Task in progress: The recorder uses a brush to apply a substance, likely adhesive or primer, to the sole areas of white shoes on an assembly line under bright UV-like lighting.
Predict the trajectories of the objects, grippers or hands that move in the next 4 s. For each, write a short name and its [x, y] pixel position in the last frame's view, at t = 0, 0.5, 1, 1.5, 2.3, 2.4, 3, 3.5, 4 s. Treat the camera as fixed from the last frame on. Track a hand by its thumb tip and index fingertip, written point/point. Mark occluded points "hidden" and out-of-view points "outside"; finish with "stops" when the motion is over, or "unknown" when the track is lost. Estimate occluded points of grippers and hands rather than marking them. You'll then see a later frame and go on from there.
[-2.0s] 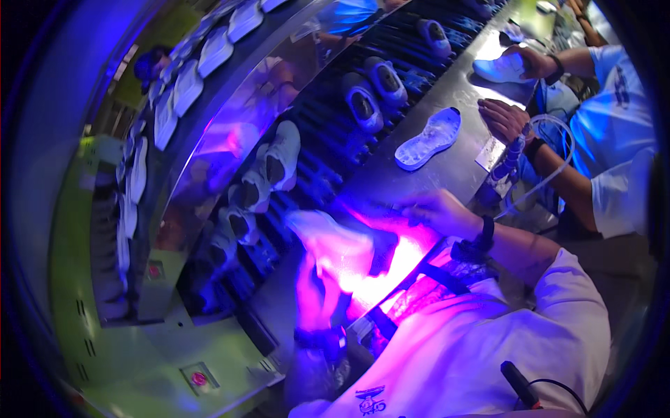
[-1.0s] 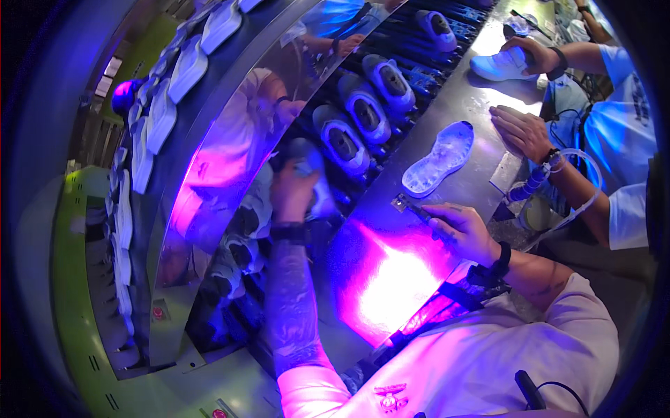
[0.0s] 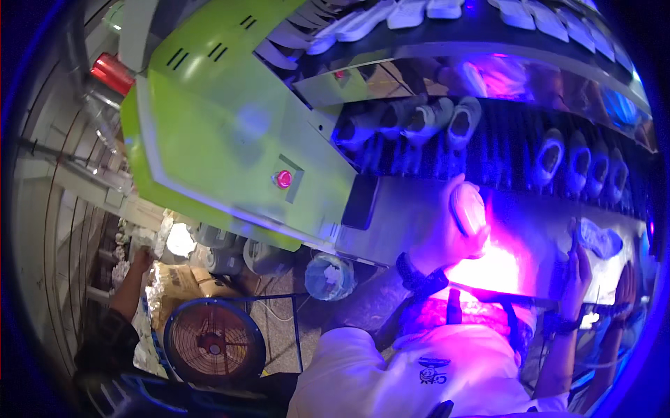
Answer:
dark glue brush with feed tube: [573, 242] [497, 259] [505, 265] [504, 291] [511, 297] [514, 297] [537, 269] [530, 250] [520, 237]
white shoe upper: [468, 212] [463, 290] [471, 293] [474, 289] [492, 284] [497, 283] [523, 244] [509, 220] [497, 262]
left hand: [477, 223]/[454, 174] [455, 326]/[460, 310] [462, 343]/[470, 334] [463, 339]/[472, 332] [485, 326]/[482, 294] [491, 322]/[486, 284] [515, 279]/[511, 219] [499, 259]/[494, 190] [472, 319]/[483, 264]
right hand: [557, 248]/[553, 230] [507, 272]/[508, 257] [513, 274]/[510, 265] [512, 300]/[508, 286] [519, 316]/[522, 297] [522, 316]/[525, 298] [547, 290]/[552, 270] [531, 266]/[535, 249] [532, 260]/[535, 240]

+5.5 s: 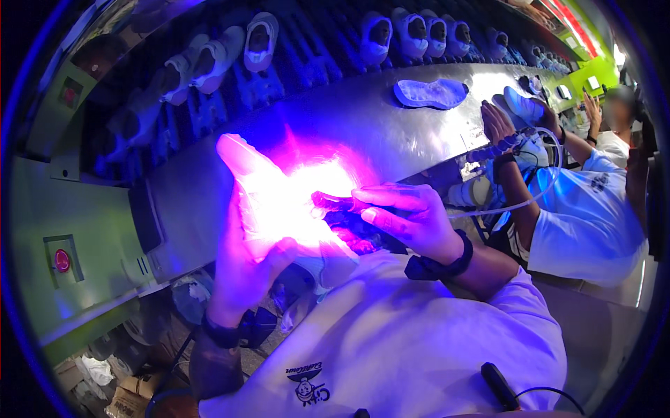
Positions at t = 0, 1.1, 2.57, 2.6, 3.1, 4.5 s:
dark glue brush with feed tube: [341, 203] [349, 166] [401, 108] [396, 106] [389, 110] [303, 177]
white shoe upper: [281, 209] [286, 205] [337, 41] [338, 36] [345, 42] [345, 42]
white shoe upper: [260, 42] [260, 42] [260, 42] [260, 42] [292, 23] [265, 233]
left hand: [293, 241]/[246, 179] [279, 243]/[258, 198] [336, 55]/[314, 33] [342, 45]/[319, 23] [300, 29]/[283, 14] [307, 257]/[253, 233]
right hand: [368, 217]/[357, 192] [393, 171]/[382, 145] [401, 130]/[397, 114] [401, 129]/[397, 113] [400, 129]/[396, 113] [326, 185]/[316, 168]

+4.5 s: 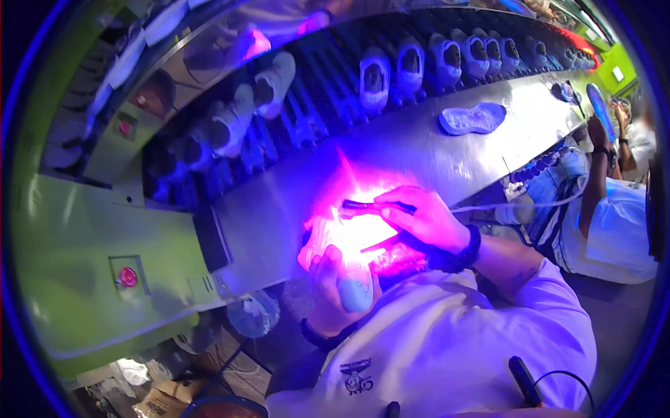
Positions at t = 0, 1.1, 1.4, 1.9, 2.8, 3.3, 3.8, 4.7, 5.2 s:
dark glue brush with feed tube: [368, 207] [387, 251] [369, 229] [391, 249] [396, 198] [365, 205] [362, 207] [382, 214] [393, 241]
white shoe upper: [337, 256] [358, 268] [357, 269] [353, 261] [357, 206] [319, 212] [347, 253] [345, 252] [326, 240]
left hand: [371, 277]/[328, 256] [382, 310]/[382, 304] [379, 309]/[375, 302] [377, 293]/[361, 282] [369, 227]/[314, 169] [324, 241]/[285, 185] [369, 305]/[314, 242] [370, 292]/[318, 224] [324, 255]/[292, 215]
right hand: [389, 213]/[379, 199] [401, 255]/[390, 239] [387, 235]/[378, 223] [416, 259]/[404, 242] [426, 212]/[414, 191] [388, 213]/[381, 196] [402, 221]/[386, 195] [411, 233]/[402, 211] [419, 252]/[409, 233]

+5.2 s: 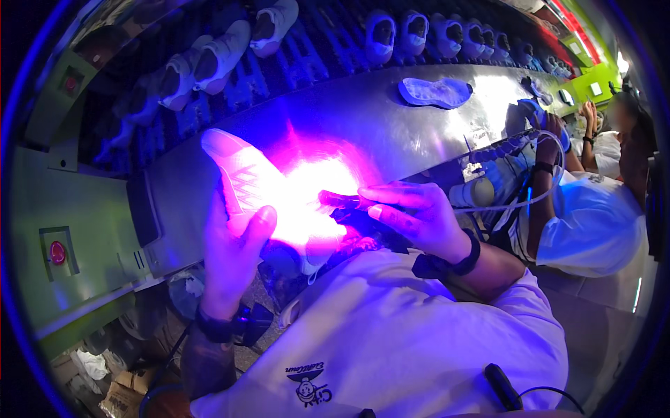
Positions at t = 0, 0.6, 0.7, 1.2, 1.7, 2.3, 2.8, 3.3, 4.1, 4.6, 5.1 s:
dark glue brush with feed tube: [345, 201] [349, 170] [348, 166] [364, 163] [373, 181] [391, 115] [398, 110] [397, 111] [391, 108] [312, 171] [321, 192]
white shoe upper: [270, 201] [282, 193] [283, 195] [310, 204] [319, 207] [388, 79] [386, 23] [342, 38] stops
white shoe upper: [272, 27] [272, 27] [272, 27] [272, 27] [272, 27] [272, 27] [272, 27] [379, 6] [221, 130] [295, 242] [303, 240]
left hand: [268, 213]/[234, 168] [239, 193]/[251, 171] [254, 211]/[246, 175] [256, 220]/[308, 220] [282, 197]/[324, 185] [297, 96]/[295, 82] [347, 24]/[325, 10] [314, 47]/[301, 25] [178, 131]/[165, 118] [329, 279]/[312, 268] [341, 300]/[350, 291]
right hand: [375, 215]/[363, 193] [386, 186]/[384, 168] [388, 180]/[386, 165] [403, 164]/[396, 141] [395, 190]/[387, 165] [398, 136]/[392, 119] [406, 128]/[402, 114] [404, 130]/[400, 116] [401, 127]/[396, 113] [333, 180]/[326, 162] [343, 202]/[336, 189]

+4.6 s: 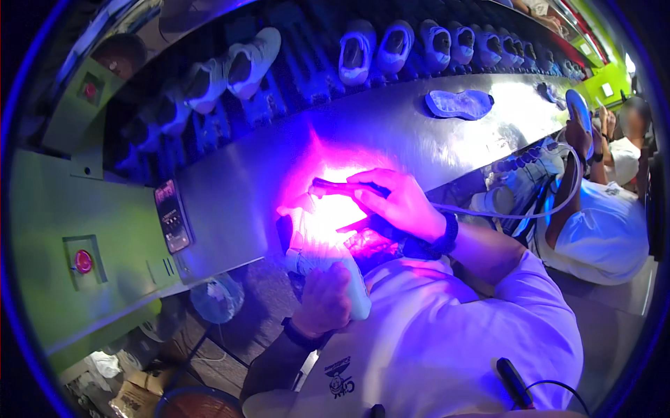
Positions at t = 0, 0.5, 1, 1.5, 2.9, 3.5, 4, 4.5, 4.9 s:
dark glue brush with feed tube: [339, 188] [347, 208] [344, 207] [373, 235] [339, 171] [341, 198] [366, 233] [346, 226] [353, 227]
white shoe upper: [322, 256] [330, 253] [331, 257] [329, 246] [283, 197] [309, 232] [309, 235] [292, 225] [281, 221]
left hand: [356, 292]/[341, 282] [366, 312]/[376, 303] [359, 307]/[365, 301] [364, 286]/[341, 270] [319, 250]/[264, 182] [339, 292]/[271, 221] [328, 282]/[269, 207] [302, 268]/[258, 208] [269, 234]/[240, 195]
right hand: [360, 197]/[352, 179] [370, 218]/[362, 204] [368, 218]/[360, 204] [402, 248]/[388, 228] [369, 186]/[357, 162] [379, 217]/[365, 190] [386, 248]/[377, 225] [377, 241]/[364, 218] [386, 243]/[374, 221]

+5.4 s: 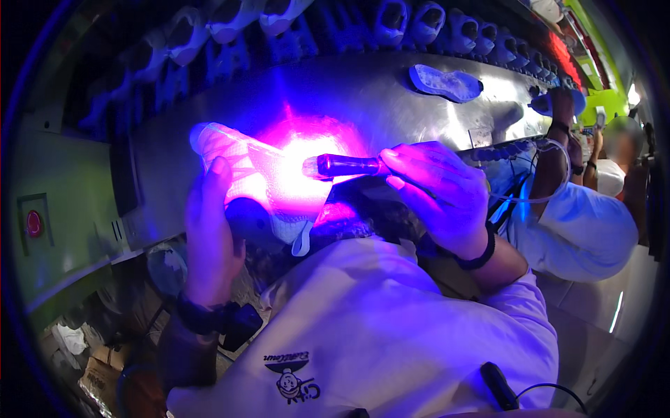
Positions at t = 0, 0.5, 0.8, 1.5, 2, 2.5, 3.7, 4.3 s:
dark glue brush with feed tube: [349, 166] [354, 150] [357, 144] [366, 152] [391, 98] [398, 92] [406, 99] [283, 147]
white shoe upper: [267, 183] [282, 188] [284, 183] [302, 192] [333, 90] [384, 11] [351, 13] [351, 13]
white shoe upper: [283, 14] [283, 14] [283, 14] [283, 14] [283, 14] [283, 14] [225, 33] [258, 230]
left hand: [216, 167]/[228, 156] [213, 198]/[258, 187] [226, 197]/[267, 196] [263, 184]/[299, 172] [276, 80]/[298, 76] [385, 10]/outside [197, 47]/[184, 40] [299, 270]/[282, 266]
right hand: [388, 186]/[381, 160] [413, 164]/[406, 128] [420, 153]/[410, 118] [379, 173]/[375, 145] [398, 121]/[394, 104] [405, 111]/[401, 99] [408, 113]/[403, 99] [303, 161]/[298, 140]

